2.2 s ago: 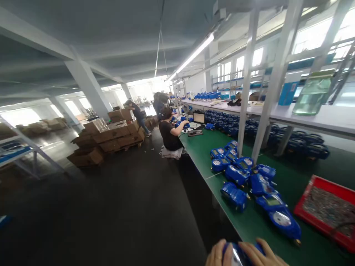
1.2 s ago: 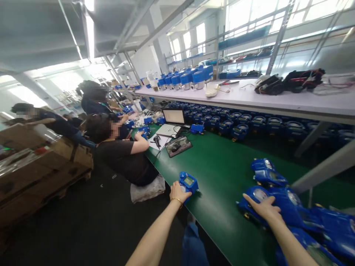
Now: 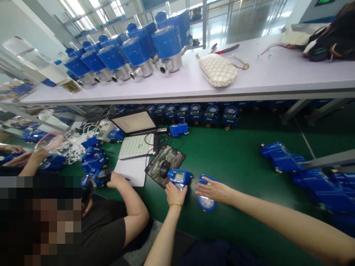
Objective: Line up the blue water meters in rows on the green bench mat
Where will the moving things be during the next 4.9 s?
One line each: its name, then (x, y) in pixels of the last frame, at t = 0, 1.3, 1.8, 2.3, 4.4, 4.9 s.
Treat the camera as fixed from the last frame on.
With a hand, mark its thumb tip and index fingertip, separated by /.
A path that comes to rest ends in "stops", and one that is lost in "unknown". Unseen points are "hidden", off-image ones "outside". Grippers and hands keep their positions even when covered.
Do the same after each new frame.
blue water meter: (179, 180) hidden hidden (189, 147) stops
blue water meter: (206, 194) (206, 149) stops
blue water meter: (275, 154) (272, 152) (225, 154) (227, 150) stops
blue water meter: (290, 164) (290, 164) (290, 164) (311, 177) (251, 159) (251, 159)
blue water meter: hidden hidden hidden hidden (256, 202) (209, 208)
blue water meter: hidden hidden hidden hidden (315, 199) (231, 206)
right hand: (210, 196)/(196, 196) (271, 156)/(279, 145) (223, 159)/(215, 157) (312, 184)/(324, 172) (330, 213)/(313, 192) (249, 218)/(235, 209)

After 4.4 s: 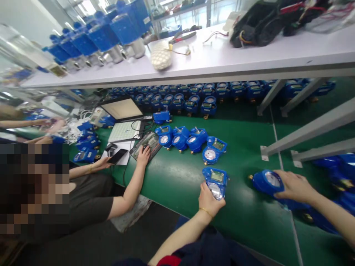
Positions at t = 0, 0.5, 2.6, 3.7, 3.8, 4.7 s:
blue water meter: (215, 183) (175, 186) (157, 156) stops
blue water meter: (269, 183) (192, 187) (169, 159) stops
blue water meter: hidden hidden (239, 177) (227, 146) stops
blue water meter: (342, 163) (342, 163) (342, 163) (342, 163) (342, 163) (329, 194)
left hand: (221, 197)/(209, 183) (177, 199)/(169, 189) (249, 190)/(230, 173) (235, 155)/(217, 144) (245, 160)/(232, 147) (324, 199)/(324, 175)
right hand: (272, 192)/(264, 175) (201, 193)/(190, 184) unknown

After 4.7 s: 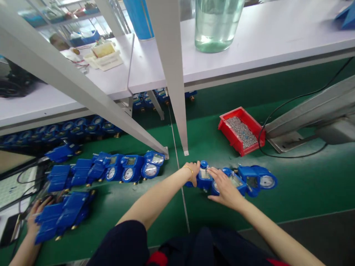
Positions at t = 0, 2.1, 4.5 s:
blue water meter: (202, 177) (88, 221) hidden
blue water meter: (229, 183) (115, 211) hidden
blue water meter: (258, 180) (225, 185) hidden
left hand: (196, 185)/(200, 163) (131, 241)/(117, 233) unknown
right hand: (214, 193)/(207, 172) (210, 191)/(218, 170) unknown

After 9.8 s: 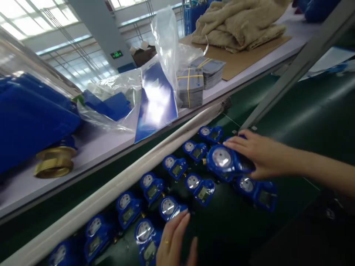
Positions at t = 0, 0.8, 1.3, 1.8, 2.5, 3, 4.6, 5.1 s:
blue water meter: (229, 160) (206, 252) (203, 263) outside hidden hidden hidden hidden
blue water meter: (219, 167) (219, 165) (229, 170) outside outside outside hidden hidden
left hand: (188, 239)/(187, 216) outside/(190, 243) outside/(190, 255) outside unknown
right hand: (248, 170)/(224, 144) (223, 178)/(222, 154) (243, 177)/(225, 157) outside outside outside outside unknown

